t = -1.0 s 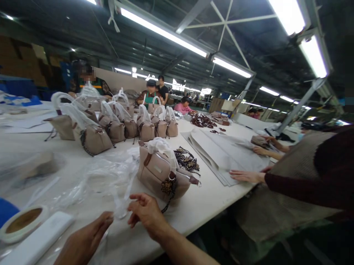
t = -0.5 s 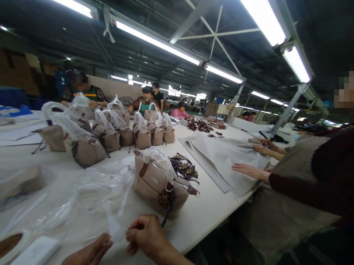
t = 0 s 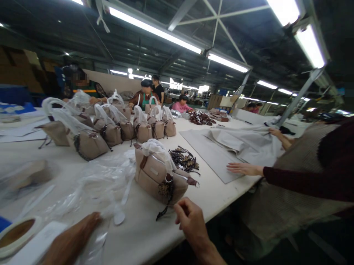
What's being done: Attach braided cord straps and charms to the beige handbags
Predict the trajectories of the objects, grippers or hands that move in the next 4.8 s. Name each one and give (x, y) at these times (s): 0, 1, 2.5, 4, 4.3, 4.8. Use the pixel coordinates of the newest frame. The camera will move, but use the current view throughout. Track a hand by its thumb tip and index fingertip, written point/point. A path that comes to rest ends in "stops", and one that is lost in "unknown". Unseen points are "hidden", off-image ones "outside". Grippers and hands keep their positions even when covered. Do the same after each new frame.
left hand: (91, 226)/(99, 219) (180, 221)/(189, 228) (168, 200)/(170, 191) (164, 189)/(162, 195) (161, 191)/(163, 196) (163, 191)/(164, 185)
right hand: (174, 205)/(176, 213) (177, 217)/(174, 217) (173, 191)/(175, 195) (173, 188)/(169, 194) (170, 190)/(165, 191) (171, 192)/(170, 198)

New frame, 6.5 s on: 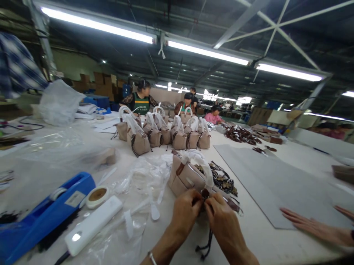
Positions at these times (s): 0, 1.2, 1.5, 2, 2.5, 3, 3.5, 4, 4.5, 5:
dark braided cord with flower charm: (204, 207) (201, 208) (200, 208) (203, 209) (207, 211) hidden hidden hidden (213, 219) (211, 221)
left hand: (200, 201)/(203, 203) (197, 198)/(200, 201) (197, 200)/(203, 190) (204, 202)/(201, 191) (205, 203)/(206, 203) (215, 208)/(214, 214) (211, 205)/(210, 212) (213, 205)/(209, 211) (213, 208)/(211, 215) (212, 207)/(211, 215)
right hand: (208, 202)/(206, 210) (205, 201)/(201, 204) (207, 205)/(201, 207) (210, 200)/(205, 203) (212, 202)/(208, 202) (221, 219)/(218, 226) (229, 228)/(228, 232) (220, 208)/(217, 204) (215, 208)/(214, 210) (214, 209)/(213, 212)

